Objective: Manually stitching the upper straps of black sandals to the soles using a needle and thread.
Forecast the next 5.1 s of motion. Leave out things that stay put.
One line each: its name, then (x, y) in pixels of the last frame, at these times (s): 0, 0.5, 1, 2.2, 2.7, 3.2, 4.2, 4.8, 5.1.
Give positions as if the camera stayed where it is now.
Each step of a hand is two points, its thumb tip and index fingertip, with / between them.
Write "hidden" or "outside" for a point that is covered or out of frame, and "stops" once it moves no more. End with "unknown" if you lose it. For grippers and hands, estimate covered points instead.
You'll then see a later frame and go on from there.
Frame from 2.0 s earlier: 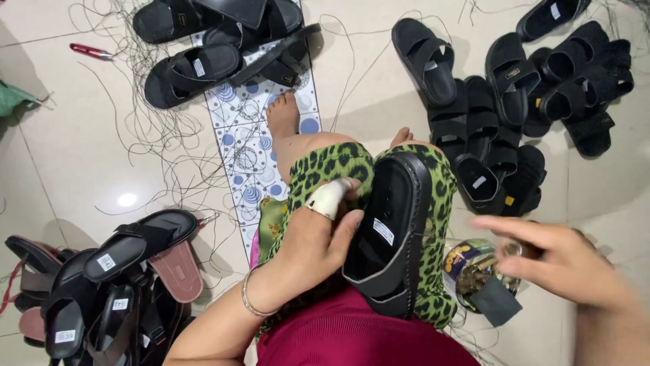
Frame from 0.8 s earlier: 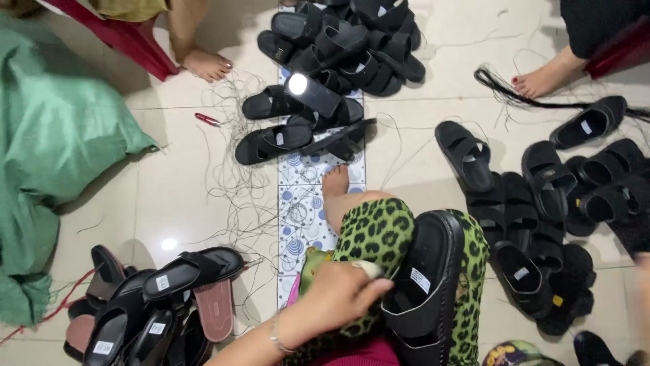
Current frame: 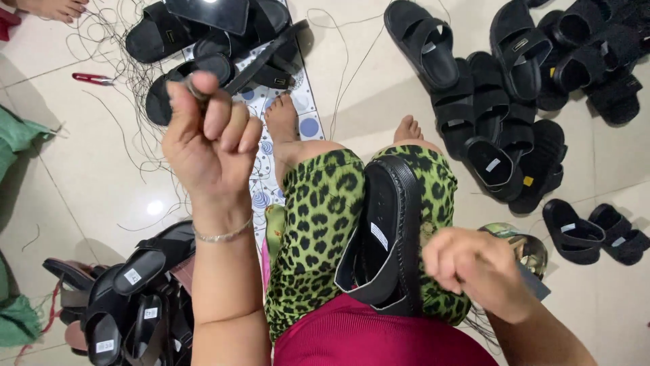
black sandal with stitched sole: (384, 236) (384, 236) (383, 235) (403, 223) (398, 227) (388, 235) stops
stitching awl with brass end: hidden (510, 216) (446, 232) (438, 228) (433, 222) (504, 234) hidden hidden (488, 246)
left hand: (173, 91)/(210, 85) (278, 206)/(290, 192) (391, 271)/(353, 266) (382, 240)/(387, 225) (377, 227)/(383, 217) (294, 183)/(300, 170) (326, 249)/(309, 252) (201, 111)/(238, 120) (414, 236)/(393, 211)
right hand: (450, 258)/(448, 273) (485, 236)/(481, 188) (458, 251)/(421, 226) (438, 222)/(434, 209) (436, 221)/(434, 206) (484, 241)/(468, 216) outside (465, 220)/(453, 252) (458, 239)/(445, 246)

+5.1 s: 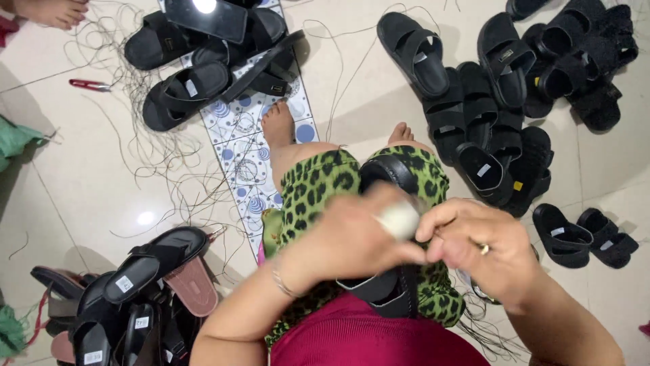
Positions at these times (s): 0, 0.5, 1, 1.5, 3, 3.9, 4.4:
black sandal with stitched sole: (386, 229) (386, 229) (379, 259) (386, 248) (391, 249) (386, 240) (386, 240)
stitching awl with brass end: (477, 248) (443, 235) (408, 235) (414, 234) (415, 230) hidden hidden
black stitching thread: hidden (347, 226) (372, 242) hidden (389, 250) hidden hidden
left hand: (405, 239)/(384, 215) (261, 161)/(248, 150) (396, 225)/(404, 168) (390, 278)/(401, 265) (380, 276)/(391, 256) (340, 207)/(332, 175) (339, 220)/(337, 197)
right hand: (449, 241)/(436, 248) (447, 250)/(418, 227) (414, 247)/(415, 229) (417, 241)/(413, 218) (420, 233)/(420, 210) (517, 271)/(505, 268) (478, 250)/(470, 245)

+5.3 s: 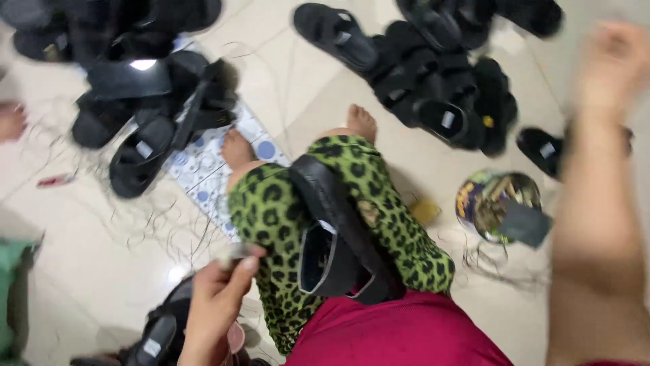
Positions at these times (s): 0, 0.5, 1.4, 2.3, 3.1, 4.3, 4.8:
black sandal with stitched sole: (340, 234) (340, 234) (340, 234) (342, 228) (342, 248) (342, 243) (336, 241)
stitching awl with brass end: hidden (385, 208) hidden (413, 202) (393, 217) (445, 194) (399, 236)
black stitching thread: hidden (302, 232) hidden (427, 183) (320, 234) hidden (317, 230)
left hand: (252, 263)/(261, 254) (279, 248)/(281, 236) (290, 260)/(272, 271) (352, 244)/(337, 210) (327, 218)/(331, 171) (312, 227)/(308, 199) (287, 231)/(279, 206)
right hand: (586, 40)/(586, 37) (354, 224)/(345, 192) (601, 105)/(597, 101) (384, 215)/(370, 195) (404, 234)/(363, 214) (430, 210)/(401, 185) (379, 248)/(349, 241)

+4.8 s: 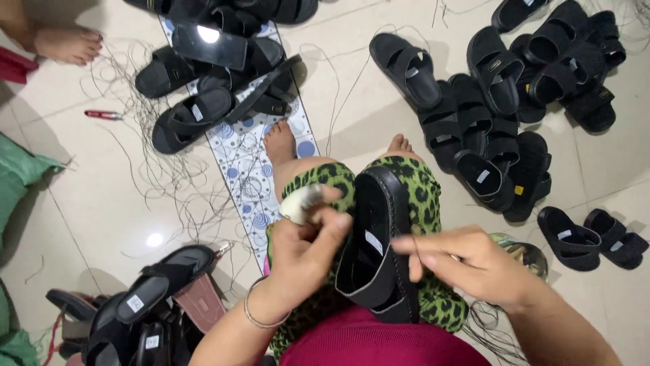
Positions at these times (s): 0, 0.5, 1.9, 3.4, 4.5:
stitching awl with brass end: (447, 258) hidden (439, 232) (526, 226) (493, 198)
black stitching thread: (371, 232) hidden (360, 233) (427, 220) hidden
left hand: (344, 226)/(343, 201) (332, 269)/(311, 276) (335, 195)/(339, 176) (356, 215)/(361, 197) (318, 220)/(343, 215)

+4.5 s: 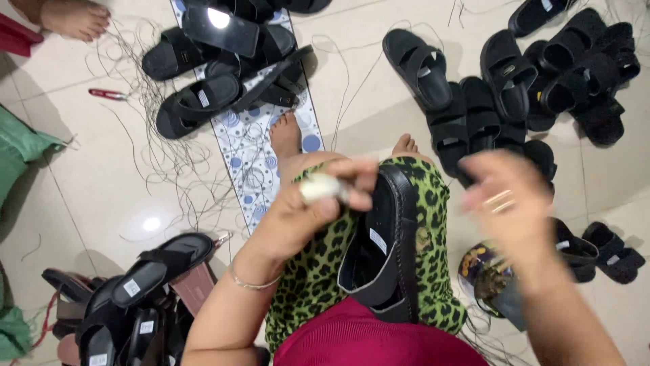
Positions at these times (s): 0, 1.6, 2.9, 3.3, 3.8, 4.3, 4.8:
black sandal with stitched sole: (382, 244) (418, 177) (418, 236) (411, 235) (417, 225) (407, 236) (420, 241)
stitching awl with brass end: (498, 203) (480, 150) (478, 244) (436, 229) (434, 220) (433, 229) (439, 244)
black stitching thread: hidden hidden hidden hidden (418, 226) (422, 235) (426, 243)
left hand: (332, 206)/(357, 204) (413, 230)/(404, 220) (428, 254)/(424, 181) (425, 254)/(416, 182) (414, 250)/(419, 239) (384, 259)/(379, 260) (407, 258)/(418, 230)
right hand: (518, 183)/(502, 161) (465, 152)/(464, 119) (471, 256)/(446, 233) (439, 232)/(441, 224) (436, 229)/(438, 203) (433, 236)/(434, 216) (436, 250)/(440, 230)

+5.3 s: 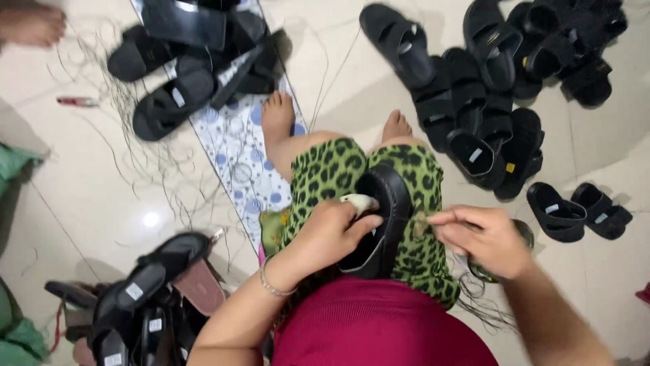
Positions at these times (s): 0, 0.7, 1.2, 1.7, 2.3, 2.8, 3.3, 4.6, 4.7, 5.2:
black sandal with stitched sole: (380, 222) (371, 228) (371, 228) (371, 228) (371, 228) (377, 228) (374, 223) (375, 236) (371, 233) (371, 238)
stitching awl with brass end: (457, 224) (421, 242) hidden hidden (445, 230) (443, 233) (408, 215) (456, 246) (467, 242) (444, 238)
black stitching thread: (408, 220) hidden hidden hidden (351, 236) hidden hidden (403, 225) (407, 224) (391, 224)
left hand: (377, 218)/(363, 222) (367, 232)/(379, 206) (303, 200)/(334, 192) (331, 181)/(328, 179) (195, 199)/(174, 190) (399, 251)/(383, 177) (390, 245)/(382, 212) (370, 219)/(371, 201) (363, 212)/(362, 201) (360, 209)/(356, 197)
right hand: (445, 234)/(430, 220) (415, 218)/(409, 213) (417, 242)/(412, 227) (447, 212)/(436, 231) (441, 247)/(414, 220) (446, 257)/(412, 223) (412, 224)/(408, 200) (436, 239)/(437, 257) (444, 242)/(438, 245) (419, 237)/(419, 221)

